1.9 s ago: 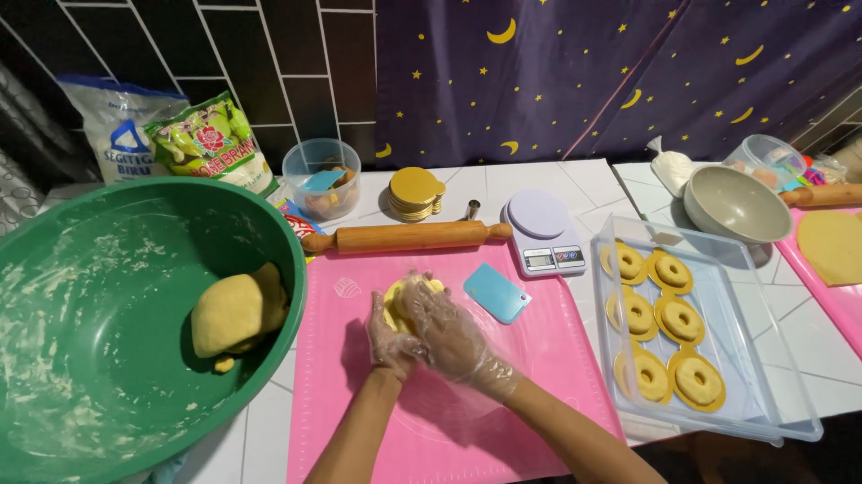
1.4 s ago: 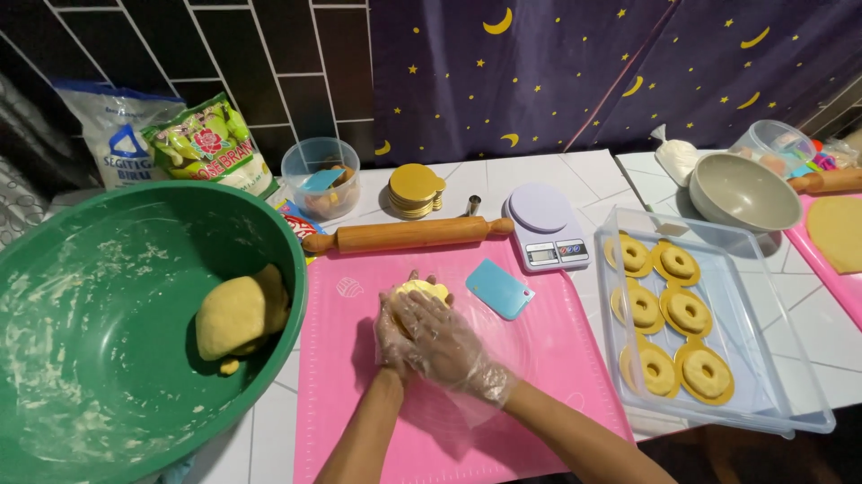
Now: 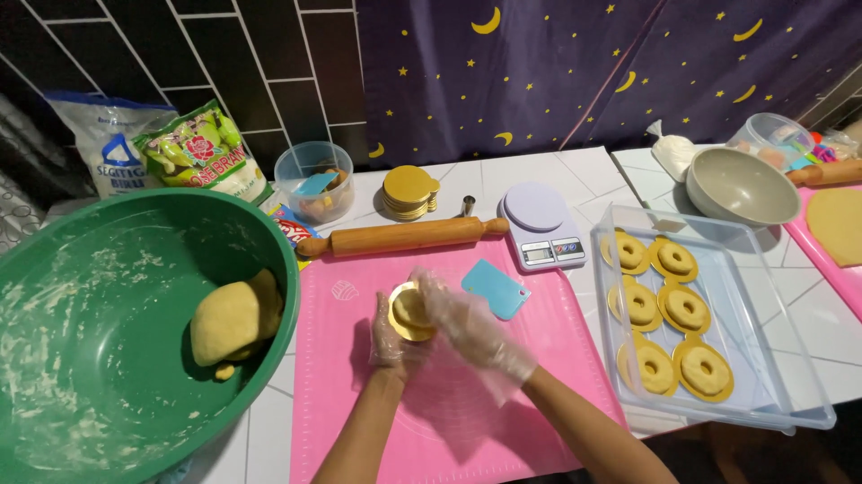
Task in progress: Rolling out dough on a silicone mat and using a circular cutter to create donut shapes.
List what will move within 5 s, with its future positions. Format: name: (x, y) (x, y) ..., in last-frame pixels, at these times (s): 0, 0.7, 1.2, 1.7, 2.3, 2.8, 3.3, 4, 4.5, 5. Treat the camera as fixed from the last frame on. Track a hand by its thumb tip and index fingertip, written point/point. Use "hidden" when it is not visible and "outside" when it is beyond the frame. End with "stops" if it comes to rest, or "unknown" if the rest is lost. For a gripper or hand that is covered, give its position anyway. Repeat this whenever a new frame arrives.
donut dough piece on round gold board: (415, 309) (412, 302) (414, 303) (410, 310) (420, 318) (428, 335) (415, 318) (404, 310) stops
small metal hole cutter: (467, 204) (467, 204) (467, 204) (467, 204) (467, 204) (467, 204) (467, 204) (467, 204) (465, 206) (414, 290)
left hand: (379, 284)/(420, 282) (372, 284)/(415, 277) (374, 280)/(423, 275) (369, 294)/(406, 285) (372, 303)/(419, 303) (380, 295)/(446, 307) (364, 302)/(414, 304) (370, 294)/(399, 286) (368, 290)/(405, 272) (367, 290)/(400, 273)
right hand: (424, 303)/(412, 283) (399, 342)/(390, 303) (411, 305)/(397, 309) (435, 323)/(418, 298) (453, 267)/(419, 255) (437, 279)/(408, 289) (445, 303)/(438, 268) (452, 276)/(433, 255) (458, 207)/(464, 197) (427, 285)/(427, 277)

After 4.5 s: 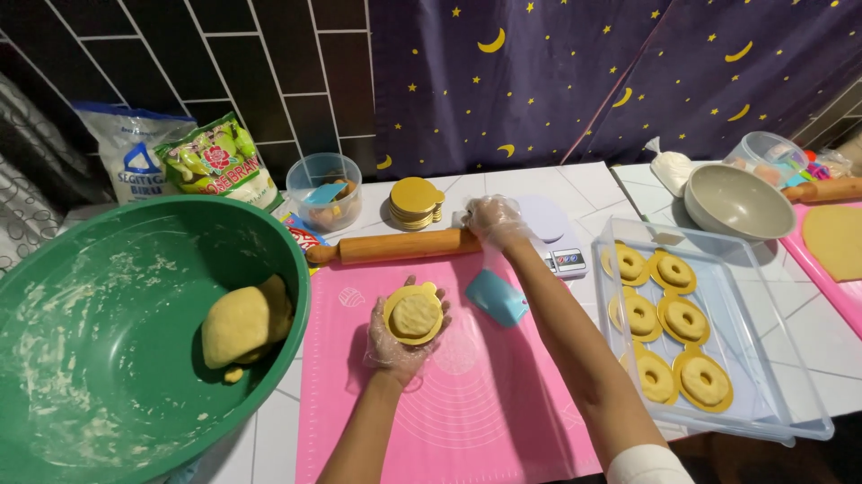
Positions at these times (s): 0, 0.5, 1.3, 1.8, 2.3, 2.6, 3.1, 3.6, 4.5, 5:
donut dough piece on round gold board: (414, 315) (411, 314) (407, 325) (400, 311) (412, 327) (419, 320) (421, 309) (421, 301) (414, 299) (412, 297)
small metal hole cutter: (470, 216) (423, 294) hidden hidden hidden hidden (424, 297) (451, 265) (466, 285) (472, 268)
left hand: (376, 295)/(412, 279) (375, 296)/(407, 281) (380, 301)/(417, 295) (392, 298)/(394, 285) (388, 300)/(412, 306) (391, 290)/(425, 291) (418, 295)/(407, 276) (396, 281)/(406, 275) (387, 278)/(393, 274) (383, 280)/(391, 271)
right hand: (464, 218)/(468, 209) (434, 290)/(435, 283) (413, 321)/(420, 302) (422, 308)/(427, 306) (416, 319)/(432, 313) (419, 316)/(417, 301) (427, 274)/(428, 286) (456, 253)/(454, 255) (456, 293)/(467, 290) (465, 254)/(476, 271)

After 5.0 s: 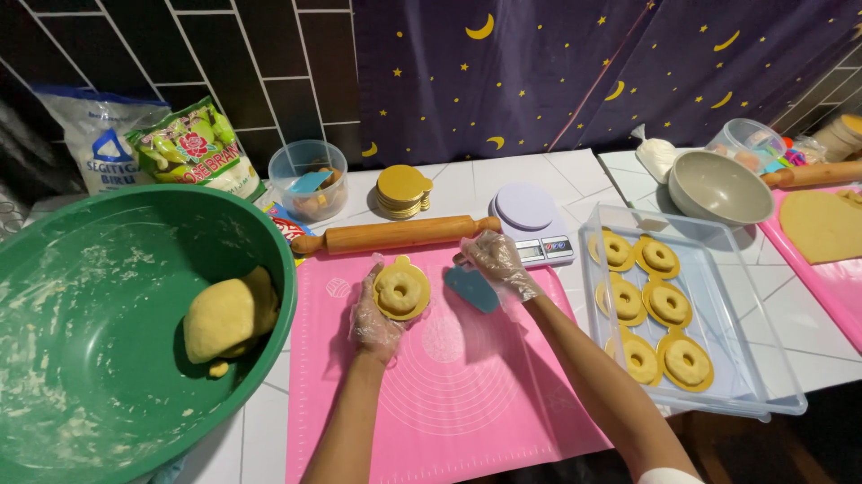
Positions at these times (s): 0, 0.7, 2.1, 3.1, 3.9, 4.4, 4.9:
donut dough piece on round gold board: (400, 289) (398, 291) (402, 292) (418, 281) (694, 282) (709, 277) (694, 282)
small metal hole cutter: (461, 258) (462, 255) (440, 258) (457, 254) stops
left hand: (370, 272)/(378, 263) (361, 276)/(376, 262) (371, 280)/(379, 266) (391, 278)/(410, 261) (380, 281)/(390, 261) stops
right hand: (454, 245)/(464, 261) (460, 229)/(459, 248) (449, 243)/(457, 247) (434, 286)/(434, 288) (715, 293)/(715, 292) (718, 305)/(739, 293) (754, 261)/(749, 260)

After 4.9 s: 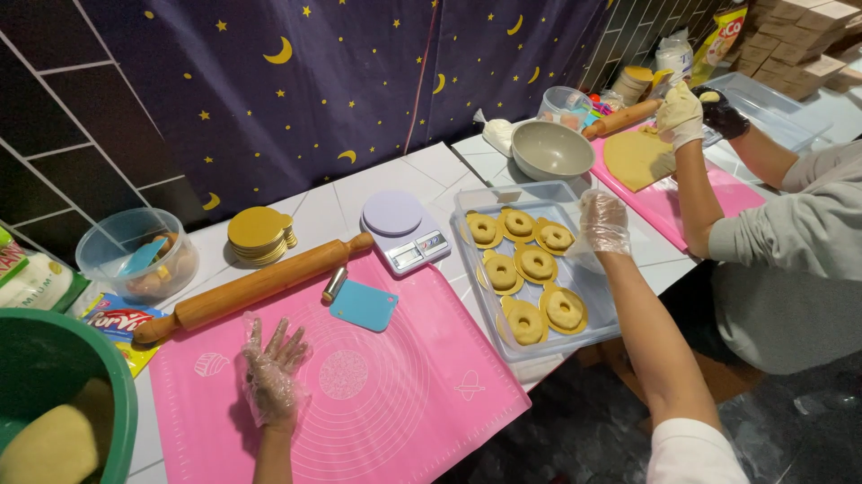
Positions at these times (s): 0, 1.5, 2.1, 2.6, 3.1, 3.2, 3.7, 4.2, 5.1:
small metal hole cutter: (334, 284) (293, 331) (271, 344) (195, 379) (25, 443) (33, 433) (236, 353) (301, 290) (302, 300)
left hand: (241, 347)/(256, 320) (285, 342)/(266, 333) (276, 347)/(258, 334) (201, 373)/(215, 363) (31, 412)/(63, 386) (31, 392)/(70, 376) (254, 339)/(247, 339) (250, 349)/(248, 346) (299, 394)/(261, 373)
right hand: (588, 209)/(584, 210) (295, 327)/(302, 329) (250, 359)/(266, 350) (184, 415)/(200, 423) (5, 437)/(10, 437) (47, 424)/(55, 412) (240, 355)/(246, 333) (298, 301)/(296, 297) (307, 394)/(309, 350)

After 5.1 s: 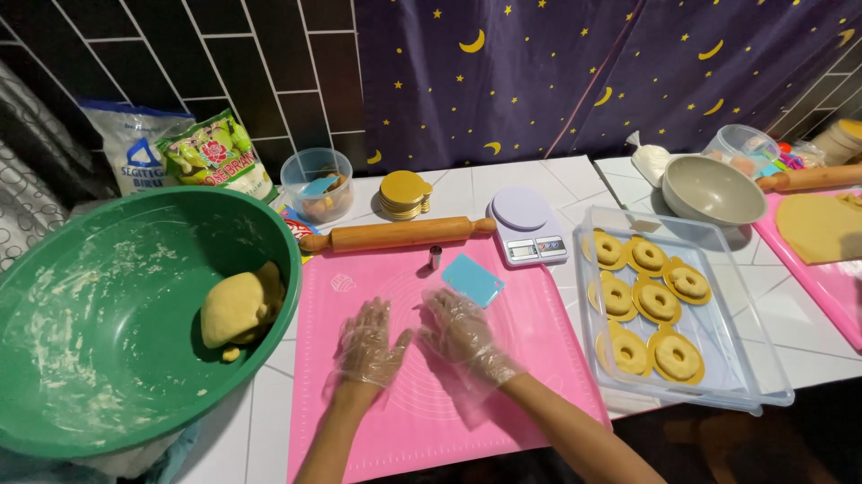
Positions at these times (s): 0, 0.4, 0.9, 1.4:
right hand: (417, 335)/(427, 301) (420, 332)/(426, 298) (419, 335)/(425, 300) (424, 344)/(435, 318)

